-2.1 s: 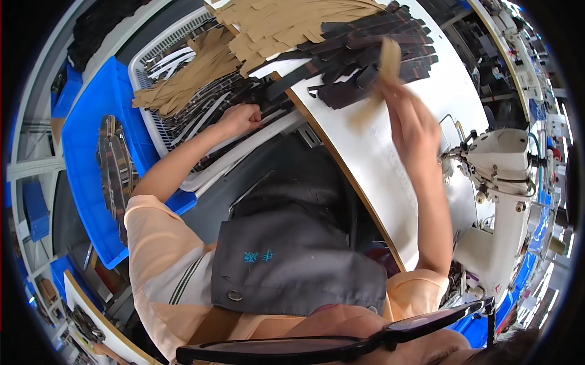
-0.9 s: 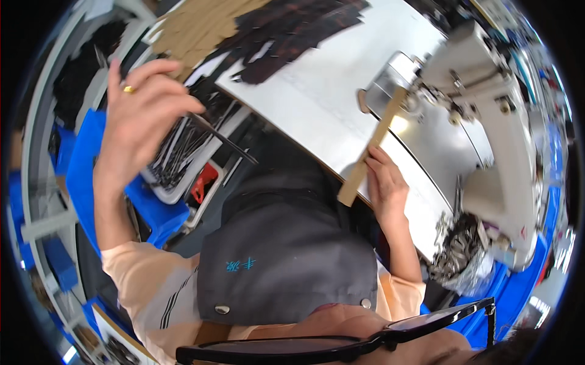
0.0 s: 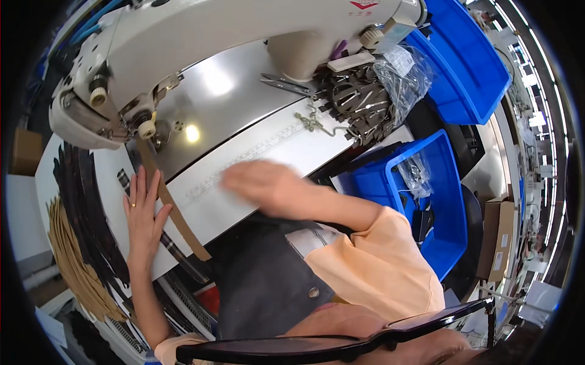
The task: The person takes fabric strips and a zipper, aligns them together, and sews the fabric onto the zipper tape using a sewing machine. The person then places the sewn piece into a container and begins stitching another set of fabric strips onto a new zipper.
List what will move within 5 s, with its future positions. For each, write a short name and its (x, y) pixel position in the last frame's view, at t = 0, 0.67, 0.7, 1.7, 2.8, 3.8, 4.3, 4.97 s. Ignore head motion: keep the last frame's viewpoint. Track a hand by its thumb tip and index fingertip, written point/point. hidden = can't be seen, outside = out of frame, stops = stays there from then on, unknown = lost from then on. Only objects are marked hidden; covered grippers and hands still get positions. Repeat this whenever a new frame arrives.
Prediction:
tan fabric strip: (165, 199) (156, 197) (156, 197) (156, 197) (176, 206) (179, 198) (183, 197) (187, 201)
dark plaid fabric strip: (165, 239) (149, 234) stops
olive metal zipper: hidden (343, 94) (337, 107) (226, 177) (207, 183) (193, 185) (192, 185) (193, 192)
left hand: (168, 205)/(157, 172) (203, 201)/(203, 167) (215, 199)/(218, 163) (186, 231)/(186, 219) (181, 176)/(159, 154) (162, 168)/(157, 154) (161, 169)/(159, 154) (156, 169)/(152, 154)
right hand: (253, 193)/(227, 180) (358, 110)/(351, 103) (352, 120)/(343, 115) (219, 185)/(193, 175) (204, 154)/(187, 153) (182, 157)/(173, 156) (182, 158)/(174, 157) (180, 167)/(165, 150)

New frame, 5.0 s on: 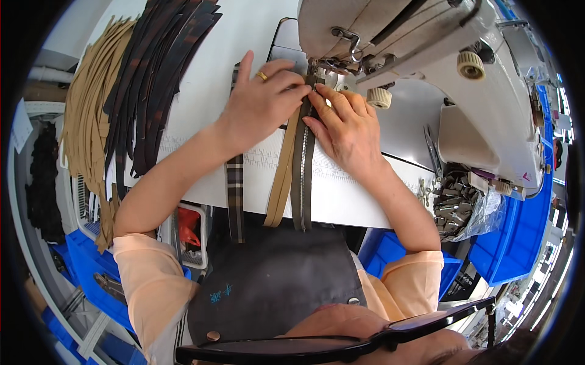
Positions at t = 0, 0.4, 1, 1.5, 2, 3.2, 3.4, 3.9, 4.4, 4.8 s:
tan fabric strip: (287, 153) (288, 156) (286, 190) (285, 188) (286, 194) (280, 209) (280, 214) hidden hidden hidden
dark plaid fabric strip: (235, 162) (229, 216) (291, 156) (289, 148) (293, 147) (292, 153) (293, 154) (297, 150) stops
left hand: (288, 97)/(299, 81) (218, 205)/(244, 172) (292, 101)/(313, 86) (287, 103)/(309, 87) (287, 103)/(308, 89) (281, 104)/(311, 85) (283, 105)/(312, 86) (304, 108)/(313, 84) (298, 107)/(314, 83) (294, 111)/(312, 94)
right hand: (311, 120)/(317, 94) (311, 114)/(317, 91) (310, 121)/(316, 93) (310, 123)/(317, 97) (313, 124)/(318, 97) (315, 109)/(325, 94) (315, 108)/(325, 93) (333, 85)/(332, 81) (336, 99)/(330, 81) (334, 102)/(325, 85)

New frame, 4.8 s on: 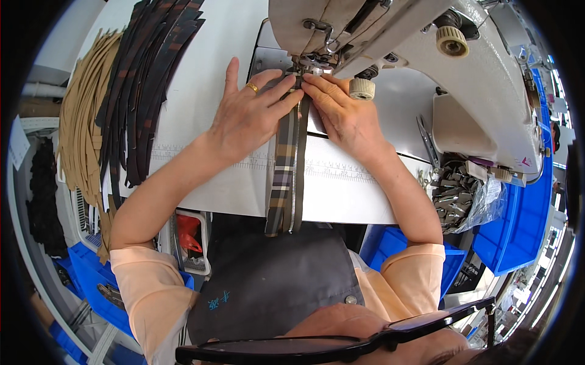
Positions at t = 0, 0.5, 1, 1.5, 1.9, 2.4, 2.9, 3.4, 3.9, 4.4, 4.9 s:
tan fabric strip: hidden hidden hidden hidden hidden hidden hidden hidden (275, 222) (281, 163) (280, 163)
dark plaid fabric strip: (285, 152) (286, 149) (286, 151) (263, 154) (222, 119) (211, 104) (248, 87) (249, 140) (277, 157) (267, 149) (268, 149)
olive metal zipper: (297, 152) (298, 149) (299, 151) (273, 155) (231, 125) (221, 110) (250, 97) (261, 142) (293, 156) stops
left hand: (280, 112)/(297, 94) (274, 112)/(298, 88) (275, 107)/(299, 86) (268, 103)/(282, 85) (246, 77)/(258, 57) (231, 65)/(247, 48) (257, 70)/(271, 53) (266, 92)/(282, 72) (293, 121)/(296, 109) (264, 205)/(276, 195) (263, 205)/(278, 197)
right hand: (320, 100)/(309, 83) (321, 99)/(305, 80) (330, 96)/(313, 74) (295, 100)/(299, 90) (271, 68)/(279, 71) (356, 171)/(362, 169) (419, 264)/(425, 260) (415, 247)/(423, 241) (323, 189)/(319, 176) (299, 222)/(291, 214) (292, 226)/(287, 220)

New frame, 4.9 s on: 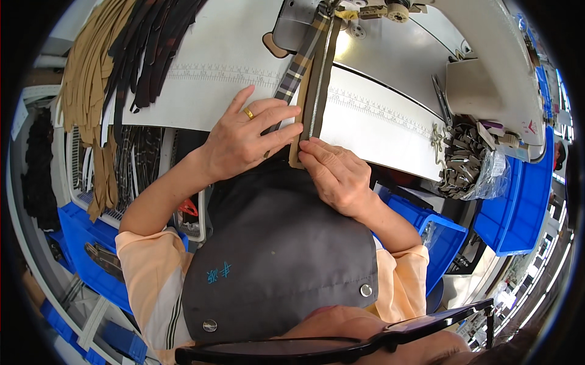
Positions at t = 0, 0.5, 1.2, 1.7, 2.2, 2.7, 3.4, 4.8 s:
tan fabric strip: (303, 93) (303, 95) (294, 161) hidden hidden hidden hidden hidden
dark plaid fabric strip: (292, 78) (292, 80) (308, 81) (310, 84) (307, 82) (306, 86) (307, 77) (317, 36)
olive metal zipper: (318, 88) (318, 89) (320, 85) (321, 88) (319, 84) (318, 89) (319, 80) (329, 36)
left hand: (280, 138)/(298, 127) (275, 140)/(295, 124) (289, 139)/(298, 128) (277, 144)/(303, 136) (277, 143)/(295, 138) (304, 54)/(311, 30) (305, 48)/(308, 32) (309, 51)/(319, 25)
right hand: (309, 162)/(307, 152) (309, 162)/(309, 154) (307, 164)/(308, 158) (329, 128)/(318, 106) (327, 160)/(305, 140) (319, 169)/(304, 146) (318, 158)/(307, 134) (330, 69)/(326, 55)

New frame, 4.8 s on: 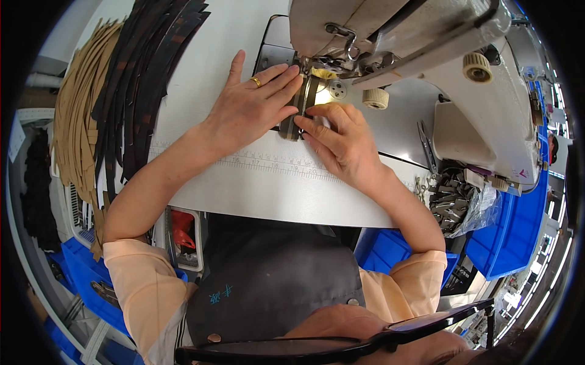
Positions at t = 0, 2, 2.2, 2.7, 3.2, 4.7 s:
dark plaid fabric strip: (294, 96) (295, 78) (296, 77) (298, 80) (303, 77) hidden
olive metal zipper: (306, 96) (305, 82) (305, 83) (305, 85) (309, 83) hidden
left hand: (287, 110)/(296, 81) (278, 91)/(286, 82) (280, 87)/(285, 77) (285, 86)/(293, 79) (287, 95)/(296, 86) (252, 11)/(260, 4)
right hand: (308, 135)/(302, 122) (338, 88)/(327, 83) (325, 78)/(314, 76) (308, 83)/(310, 74) (325, 100)/(313, 85) (329, 104)/(324, 87)

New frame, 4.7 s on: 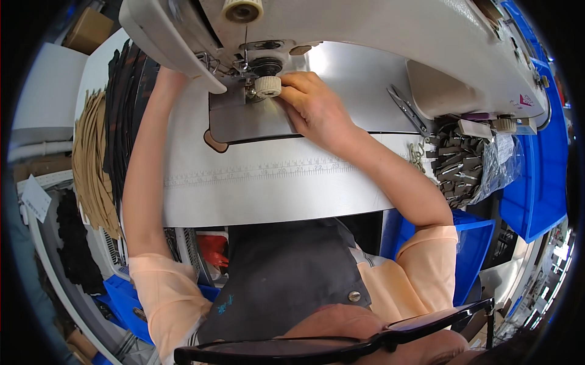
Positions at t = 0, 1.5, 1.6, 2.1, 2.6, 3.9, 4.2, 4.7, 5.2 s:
dark plaid fabric strip: hidden (197, 217) (228, 205) (296, 182) (294, 182) (287, 179) (289, 176) (291, 174) (302, 167)
olive metal zipper: hidden (192, 209) (218, 197) (284, 178) (283, 178) (274, 175) (277, 173) (279, 171) (288, 167)
tan fabric strip: hidden hidden hidden hidden (92, 151) (252, 174) (253, 169) (252, 166) (259, 165)
left hand: (196, 49)/(201, 40) (184, 220)/(194, 215) (191, 233)/(204, 227) (107, 152)/(105, 145) (88, 132)/(86, 135) (246, 153)/(248, 126) (251, 141)/(250, 110) (253, 145)/(253, 112) (254, 131)/(253, 102)
right hand: (288, 104)/(275, 90) (242, 181)/(217, 173) (275, 151)/(245, 142) (320, 123)/(291, 112) (324, 128)/(292, 113) (305, 131)/(284, 117) (306, 127)/(290, 113) (311, 119)/(291, 108) (307, 117)/(293, 107)

